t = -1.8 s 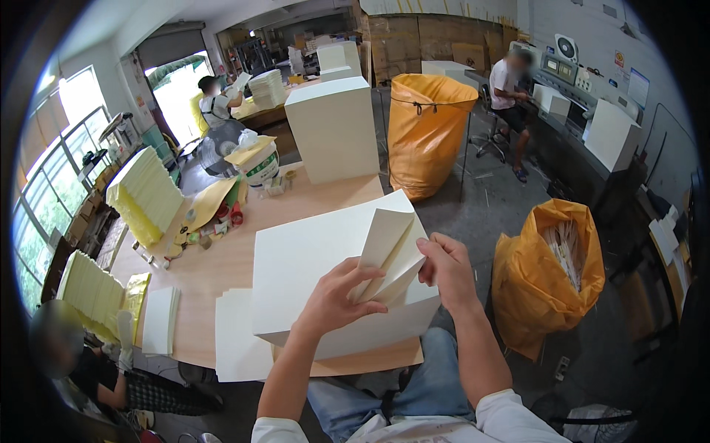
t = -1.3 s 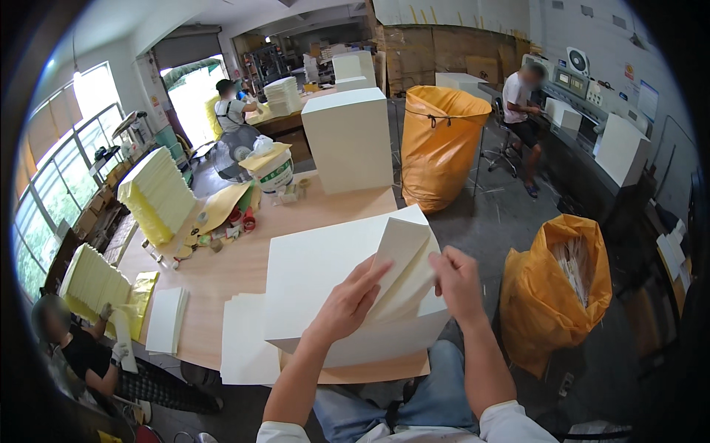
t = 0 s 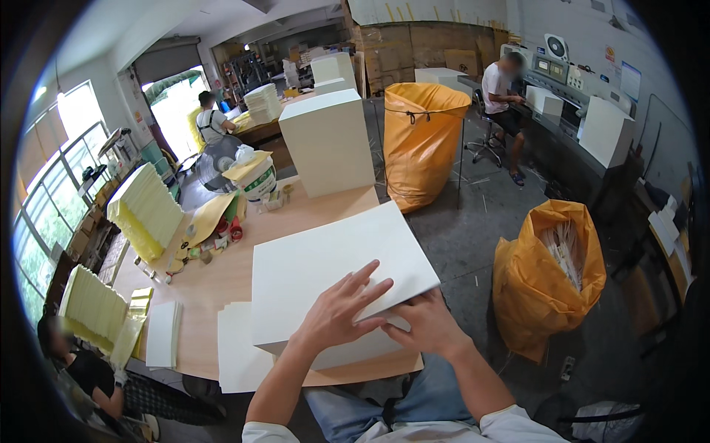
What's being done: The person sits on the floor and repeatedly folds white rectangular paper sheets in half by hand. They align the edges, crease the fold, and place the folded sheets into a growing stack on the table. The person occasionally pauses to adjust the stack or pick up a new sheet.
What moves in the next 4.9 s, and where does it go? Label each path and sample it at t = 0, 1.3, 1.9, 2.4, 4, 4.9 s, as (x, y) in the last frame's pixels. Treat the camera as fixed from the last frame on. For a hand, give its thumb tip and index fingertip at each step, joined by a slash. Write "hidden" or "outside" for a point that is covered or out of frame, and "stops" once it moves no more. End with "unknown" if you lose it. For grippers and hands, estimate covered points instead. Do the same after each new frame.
left hand: (382, 316)/(387, 287) (387, 314)/(386, 285) (369, 293)/(380, 275) (380, 305)/(382, 281) (383, 313)/(393, 286) (375, 291)/(395, 275)
right hand: (385, 327)/(382, 303) (412, 256)/(423, 277) (408, 259)/(420, 279) (412, 256)/(423, 278) (391, 325)/(384, 305) (408, 272)/(425, 287)

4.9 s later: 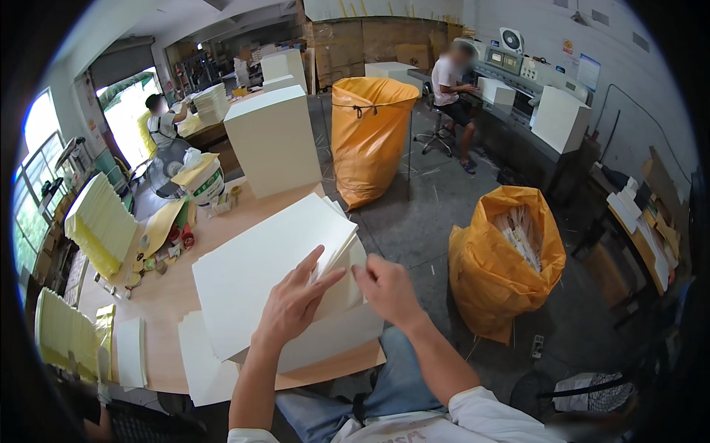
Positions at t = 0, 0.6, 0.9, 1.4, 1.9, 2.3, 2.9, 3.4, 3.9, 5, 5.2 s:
batch of white paper sheets: (277, 268) (273, 267) (273, 268) (273, 266) (272, 266) (272, 268) (272, 269) (284, 268) (283, 271) (184, 335) (174, 336)
left hand: (323, 290)/(341, 272) (341, 313)/(339, 279) (329, 296)/(338, 273) (339, 307)/(338, 280) (331, 300)/(340, 281) (331, 301)/(339, 278) (338, 307)/(339, 283) (340, 313)/(345, 271) (227, 353)/(221, 344) (199, 406)/(194, 391) (193, 397)/(188, 384)
right hand: (355, 267)/(374, 282) (360, 255)/(372, 277) (358, 258)/(368, 279) (358, 257)/(369, 277) (361, 256)/(372, 277) (361, 260)/(373, 280) (371, 255)/(379, 276) (344, 329)/(337, 305) (339, 325)/(339, 302) (359, 303)/(357, 279) (361, 303)/(358, 279)

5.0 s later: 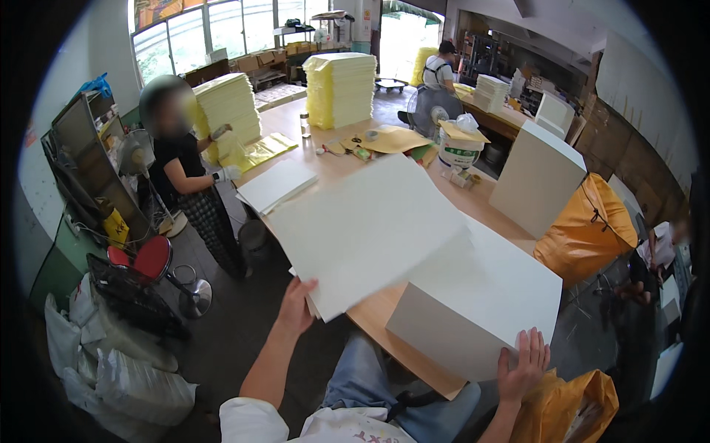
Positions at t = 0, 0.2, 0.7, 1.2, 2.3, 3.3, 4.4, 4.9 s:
batch of white paper sheets: (366, 230) (348, 219) (347, 261) (352, 256) stops
left hand: (315, 282)/(320, 268) (310, 269)/(314, 257) (325, 288)/(329, 284) (348, 274)/(349, 264) (480, 281)/(492, 275) (499, 320)/(508, 317) (498, 335)/(518, 311) (496, 338)/(513, 319)
right hand: (506, 350)/(523, 334) (507, 351)/(524, 336) (507, 354)/(525, 339) (552, 360)/(552, 349) (526, 349)/(532, 333) (534, 356)/(528, 378) (557, 318)/(546, 339) (558, 320)/(549, 339)

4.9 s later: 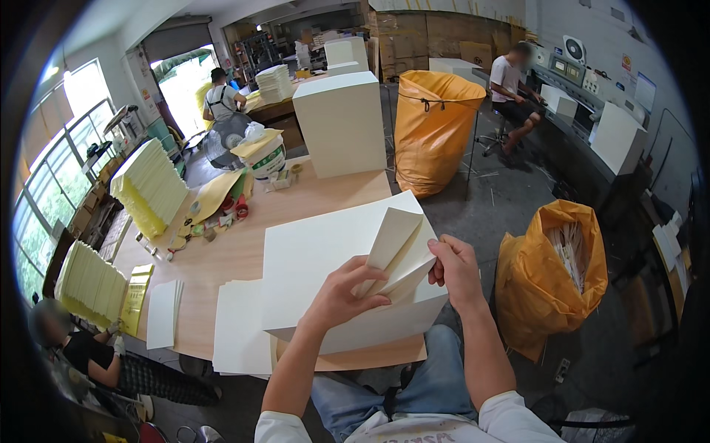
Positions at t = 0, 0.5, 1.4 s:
right hand: (431, 240)/(437, 263) (430, 239)/(437, 263) (414, 294)/(421, 284)

